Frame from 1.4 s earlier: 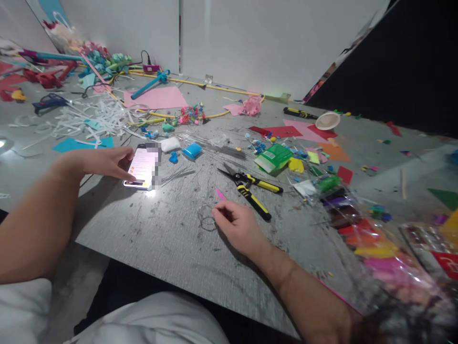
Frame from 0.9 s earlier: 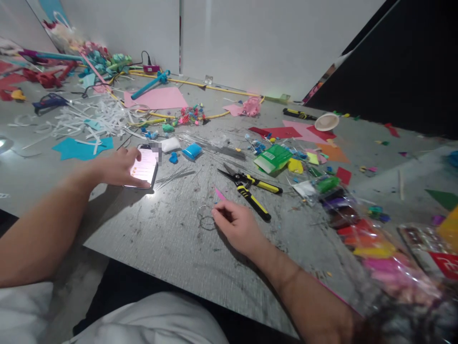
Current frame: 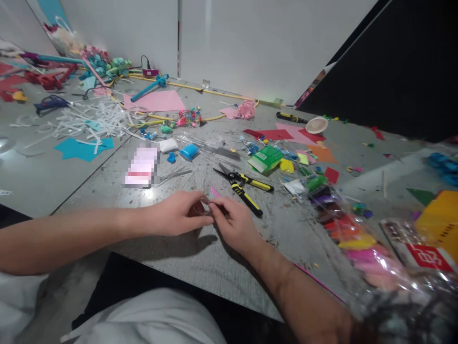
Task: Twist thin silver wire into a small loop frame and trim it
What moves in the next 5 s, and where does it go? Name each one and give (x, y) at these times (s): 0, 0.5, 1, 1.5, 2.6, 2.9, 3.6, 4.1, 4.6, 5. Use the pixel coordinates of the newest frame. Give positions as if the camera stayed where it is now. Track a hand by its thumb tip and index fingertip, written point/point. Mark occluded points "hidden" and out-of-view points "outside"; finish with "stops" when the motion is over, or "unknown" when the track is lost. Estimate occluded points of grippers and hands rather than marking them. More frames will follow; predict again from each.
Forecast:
silver wire loop frame: (205, 203) (194, 192) (195, 195) (186, 182) (182, 178) (184, 175) (189, 173) (188, 169) (198, 178) (199, 184)
yellow and black snips: (241, 184) (236, 181) (242, 185) (246, 187) (224, 192) (224, 190) (234, 188) (235, 187) (235, 192) (231, 194)
left hand: (213, 219)/(208, 210) (210, 196)/(209, 191) (207, 194)/(207, 195) (197, 183)/(195, 184) (198, 177)/(198, 182) (198, 175)/(197, 178) (202, 180)/(200, 180) (200, 176)/(197, 176) (202, 188)/(196, 192) (203, 185)/(196, 197)
right hand: (211, 205)/(206, 209) (228, 194)/(240, 179) (250, 195)/(252, 184) (242, 194)/(259, 163) (229, 198)/(231, 184) (233, 197)/(232, 180) (244, 194)/(239, 177) (248, 194)/(240, 176) (250, 192)/(239, 178) (243, 194)/(237, 183)

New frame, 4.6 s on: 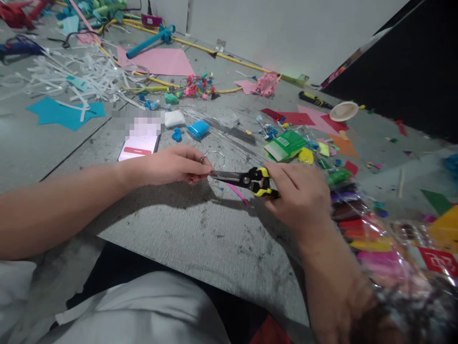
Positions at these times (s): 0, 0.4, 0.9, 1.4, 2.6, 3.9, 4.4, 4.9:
silver wire loop frame: (213, 161) (213, 168) (212, 172) (210, 165) (218, 184) (205, 152) (202, 152) (201, 156)
yellow and black snips: (254, 181) (250, 183) (250, 185) (259, 173) (266, 180) (269, 170) (233, 185) (234, 185)
small pink strip: (238, 193) (238, 193) (238, 193) (238, 193) (238, 193) (257, 176) (272, 181) (272, 181)
left hand: (217, 174)/(208, 178) (217, 170)/(207, 184) (223, 169)/(204, 182) (220, 158)/(207, 177) (224, 199)/(214, 199) (212, 159)/(213, 158) (217, 163)/(209, 157) (219, 165)/(203, 162)
right hand: (269, 183)/(259, 165) (261, 184)/(256, 171) (263, 187)/(256, 175) (260, 181)/(263, 168) (224, 192)/(225, 200) (262, 188)/(266, 175) (229, 198)/(234, 178) (231, 196)/(235, 176)

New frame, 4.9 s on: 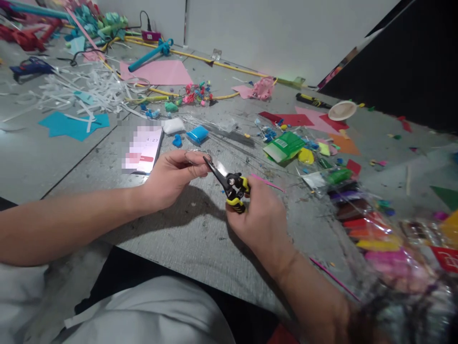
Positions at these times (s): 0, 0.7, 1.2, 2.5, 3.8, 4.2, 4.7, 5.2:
silver wire loop frame: (200, 161) (202, 165) (200, 165) (203, 177) (216, 189) (205, 182) (205, 186) (204, 187)
yellow and black snips: (233, 187) (240, 194) (240, 188) (243, 185) (281, 167) (286, 168) (315, 193) (293, 181)
left hand: (216, 169)/(202, 166) (211, 183)/(201, 180) (214, 173)/(204, 166) (216, 179)/(208, 169) (219, 168)/(212, 180) (217, 165)/(207, 182) (217, 176)/(199, 185) (216, 175)/(200, 183)
right hand: (231, 198)/(235, 178) (246, 202)/(244, 179) (241, 197)/(244, 177) (249, 193)/(250, 174) (271, 176)/(292, 164) (276, 174)/(295, 164) (261, 173)/(263, 165) (249, 179)/(248, 175)

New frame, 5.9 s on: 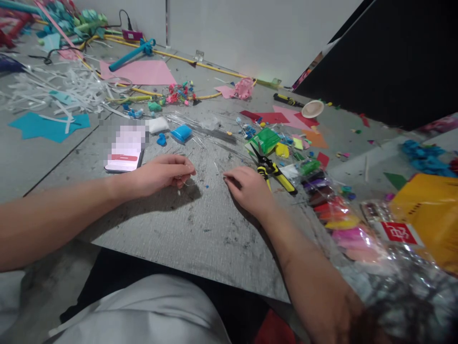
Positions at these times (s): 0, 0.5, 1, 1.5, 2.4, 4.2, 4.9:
silver wire loop frame: (186, 183) (194, 221) (195, 210) (198, 191) (204, 193) (201, 185) (202, 174)
left hand: (197, 169)/(189, 176) (198, 222)/(195, 227) (198, 203)/(194, 206) (203, 182)/(198, 186) (205, 194)/(200, 194) (197, 176)/(195, 186) (194, 166)/(197, 173)
right hand: (227, 179)/(221, 178) (218, 181)/(216, 182) (214, 206)/(209, 207) (213, 245)/(192, 228) (227, 232)/(231, 226) unknown

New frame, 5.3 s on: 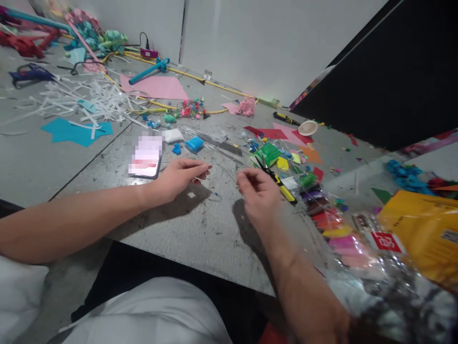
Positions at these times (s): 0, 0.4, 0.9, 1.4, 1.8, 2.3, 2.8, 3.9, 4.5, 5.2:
silver wire loop frame: (204, 176) (214, 180) (214, 182) (217, 190) stops
short silver wire piece: (228, 172) (219, 178) (217, 181) (221, 184) (221, 184) (220, 182) (220, 183) (212, 192) stops
left hand: (212, 165)/(211, 171) (215, 169)/(213, 174) (214, 171)/(211, 176) (218, 187)/(212, 190) (217, 192)/(215, 190) (217, 188)/(213, 189) (217, 190)/(214, 188) (218, 195)/(215, 187) stops
right hand: (236, 173)/(237, 177) (219, 178)/(222, 176) (216, 179)/(215, 186) (223, 181)/(224, 190) stops

